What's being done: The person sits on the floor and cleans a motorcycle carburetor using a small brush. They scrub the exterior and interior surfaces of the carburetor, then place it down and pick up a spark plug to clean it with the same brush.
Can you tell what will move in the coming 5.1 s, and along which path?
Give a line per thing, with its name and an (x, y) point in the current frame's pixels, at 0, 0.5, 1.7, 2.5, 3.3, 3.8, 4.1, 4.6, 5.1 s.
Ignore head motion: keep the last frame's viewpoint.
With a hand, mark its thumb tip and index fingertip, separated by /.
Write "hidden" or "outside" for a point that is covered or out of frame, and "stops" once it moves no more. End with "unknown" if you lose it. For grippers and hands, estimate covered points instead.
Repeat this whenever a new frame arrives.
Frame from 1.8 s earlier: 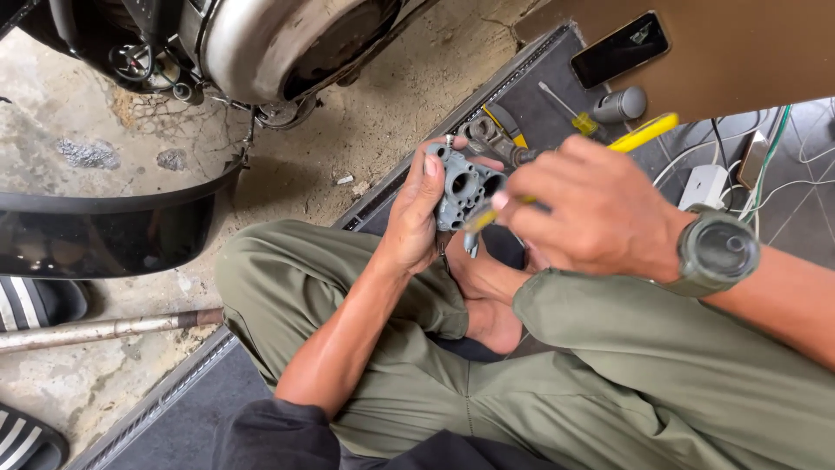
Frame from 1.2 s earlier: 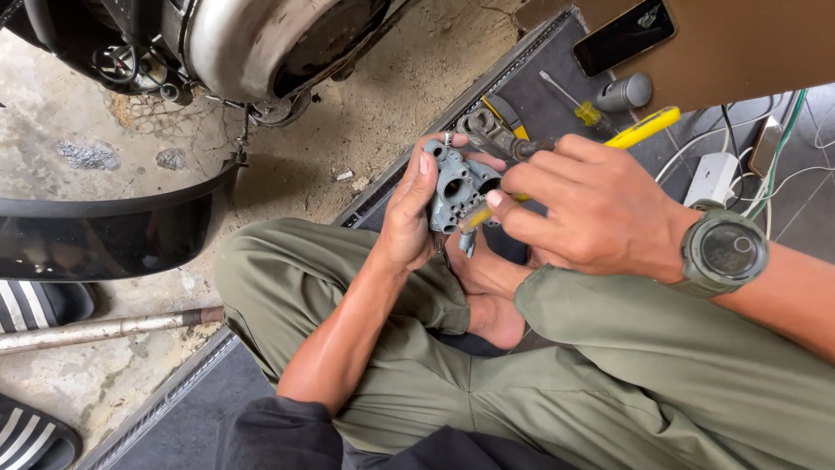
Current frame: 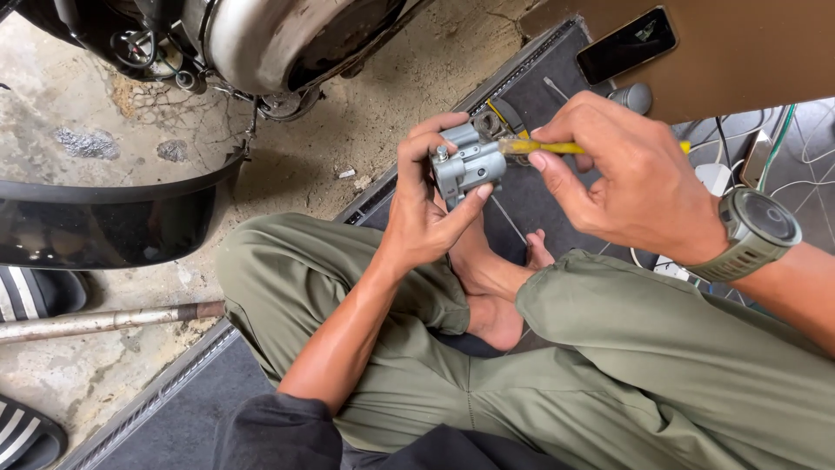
gray metal carburetor: (467, 166) (451, 174) (455, 175) (453, 166) (466, 177) (471, 179) (462, 174) (465, 174) (468, 174)
small yellow-handled brush: (594, 148) (541, 189) (555, 143) (583, 141) (552, 174) (561, 170) (562, 171) (579, 161) (583, 155)
left hand: (486, 186)/(450, 151) (474, 182)/(441, 127) (478, 180)/(438, 124) (416, 143)/(442, 122) (426, 147)/(466, 141) (431, 151)/(472, 144) (420, 148)/(462, 141) (428, 160)/(462, 145) (432, 157)/(466, 146)
right hand: (542, 152)/(548, 143) (506, 182)/(523, 181) (519, 161)/(552, 170) (535, 149)/(535, 143) (500, 182)/(518, 189) (511, 181)/(520, 186) (511, 186)/(519, 190) (528, 172)/(538, 183) (531, 173)/(533, 177)

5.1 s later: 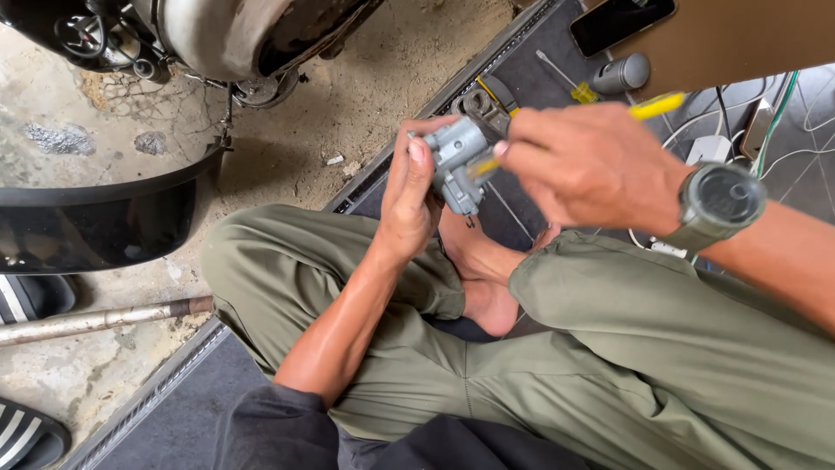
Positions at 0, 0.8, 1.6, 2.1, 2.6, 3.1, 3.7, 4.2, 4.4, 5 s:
gray metal carburetor: (457, 161) (427, 156) (454, 170) (458, 169) (451, 162) (452, 160) (452, 155) (451, 156) (438, 150) (421, 144)
small yellow-handled brush: (577, 136) (538, 140) (547, 137) (536, 139) (542, 141) (537, 138) (537, 136) (520, 143) (542, 119) (548, 130)
left hand: (417, 144)/(453, 130) (386, 117)/(432, 119) (413, 130)/(483, 138) (421, 136)/(438, 150) (410, 130)/(467, 137) (414, 129)/(471, 132) (405, 123)/(478, 123) (407, 124)/(470, 124) (388, 118)/(441, 118) (367, 121)/(432, 115)
right hand: (523, 157)/(525, 161) (525, 142)/(535, 134) (501, 145)/(502, 143) (515, 149)/(486, 148) (514, 155)/(500, 148) (523, 149)/(495, 147) (525, 146)/(500, 144) (501, 154)/(488, 167) (538, 121)/(539, 132) (527, 140)/(524, 148)

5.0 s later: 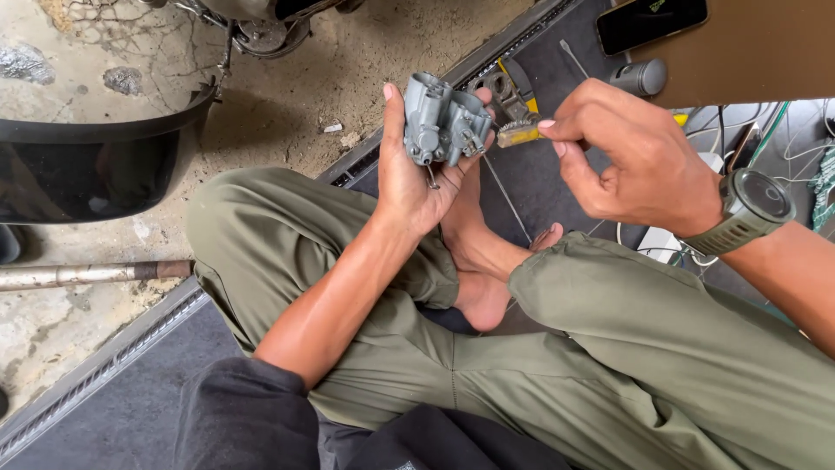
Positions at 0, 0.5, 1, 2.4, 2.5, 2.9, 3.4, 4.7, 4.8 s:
gray metal carburetor: (445, 123) (461, 132) stops
small yellow-handled brush: (591, 127) (603, 145) (621, 133) (541, 180) (546, 175) (539, 188) (532, 193) (546, 208) (540, 207)
left hand: (389, 89)/(461, 92) (404, 84)/(501, 96) (410, 84)/(475, 72) (426, 104)/(450, 95) (434, 109)/(452, 100) (423, 96)/(447, 99) (429, 88)/(462, 99) (445, 77)/(480, 100) (444, 73)/(480, 95)
right hand: (565, 135)/(562, 143) (570, 175)/(557, 179) (558, 160)/(562, 156) (532, 183)/(534, 172) (537, 180)/(530, 156) (546, 205)/(538, 180) (534, 204)/(534, 192) (557, 241)/(561, 221) (555, 238)/(556, 220)

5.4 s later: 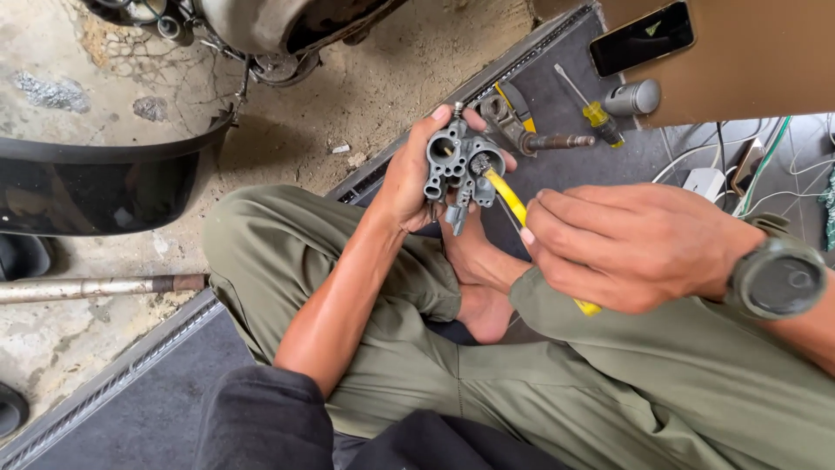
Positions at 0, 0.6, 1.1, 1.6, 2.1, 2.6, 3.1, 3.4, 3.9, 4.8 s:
gray metal carburetor: (462, 164) (435, 152) (437, 159) (433, 159) (437, 140) (439, 141) (454, 145) (458, 147) (457, 144) (393, 126)
small yellow-handled brush: (530, 225) (645, 178) (641, 167) (614, 212) (537, 201) (553, 189) (556, 193) (548, 191) (546, 176) (596, 152)
left hand: (450, 108)/(481, 132) (413, 98)/(461, 116) (414, 103)/(463, 120) (407, 106)/(455, 117) (405, 106)/(435, 102) (411, 103)/(442, 103) (428, 100)/(457, 108) (435, 104)/(457, 113) (434, 109)/(445, 108) (351, 114)/(372, 91)
right hand: (546, 260)/(547, 241) (655, 198)/(664, 178) (652, 202)/(657, 166) (619, 234)/(624, 211) (547, 221)/(532, 210) (561, 198)/(541, 177) (559, 205)/(537, 188) (551, 200)/(525, 187) (530, 179)/(516, 168) (601, 157)/(577, 140)

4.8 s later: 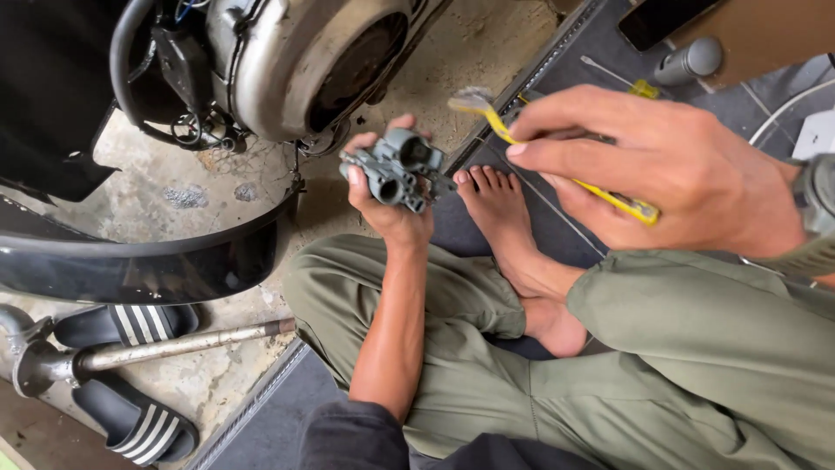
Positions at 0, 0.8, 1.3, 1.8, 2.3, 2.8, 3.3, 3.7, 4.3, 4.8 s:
gray metal carburetor: (398, 170) (452, 174) (445, 170) (452, 170) (448, 176) (454, 179) (453, 181) (464, 186) stops
small yellow-handled brush: (548, 164) (510, 193) (588, 118) (531, 168) (507, 200) (541, 195) (582, 152) (518, 225) (536, 239) (567, 185)
left hand: (358, 171)/(376, 145) (393, 165)/(442, 138) (389, 161)/(458, 133) (398, 174)/(438, 139) (392, 175)/(441, 141) (403, 157)/(466, 143) (405, 150)/(472, 147) (422, 152)/(487, 153) (428, 147)/(494, 160) (427, 150)/(487, 155)
right hand: (556, 167)/(525, 158) (518, 198)/(501, 190) (585, 139)/(566, 110) (533, 181)/(527, 165) (506, 203)/(494, 192) (539, 207)/(539, 192) (589, 177)/(562, 142) (520, 228)/(521, 223) (546, 252)/(538, 237) (569, 201)/(560, 185)

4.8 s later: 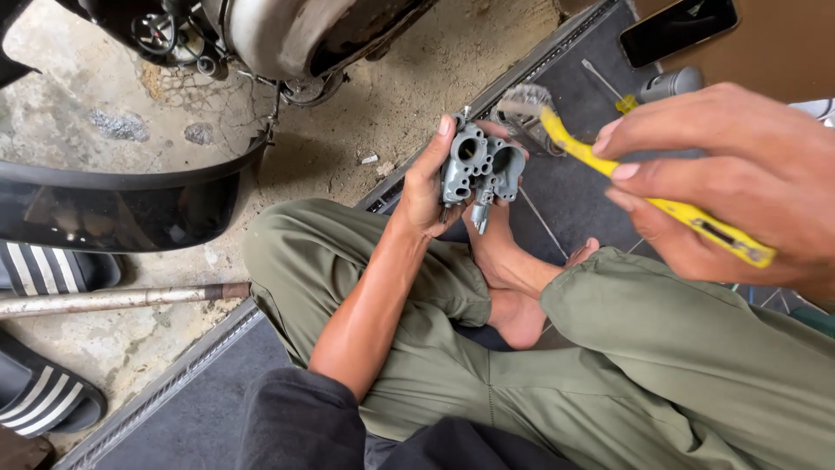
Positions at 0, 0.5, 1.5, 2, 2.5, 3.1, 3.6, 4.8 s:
gray metal carburetor: (480, 168) (485, 174) (484, 156) (474, 142) (475, 143) (474, 135) (477, 131) (473, 147)
small yellow-handled brush: (629, 179) (679, 134) (661, 129) (600, 164) (606, 166) (615, 168) (654, 115) (568, 181)
left hand: (448, 119)/(508, 137) (454, 121)/(523, 143) (450, 110)/(499, 120) (427, 110)/(479, 106) (432, 119)/(470, 113) (429, 117)/(463, 113) (498, 149)/(470, 112) (502, 153)/(454, 105)
right hand: (624, 195)/(623, 177) (655, 144)/(679, 116) (645, 136)/(662, 107) (588, 172)/(609, 157) (600, 168)/(630, 163) (603, 176)/(621, 160) (660, 119)/(675, 106) (538, 186)/(531, 149)

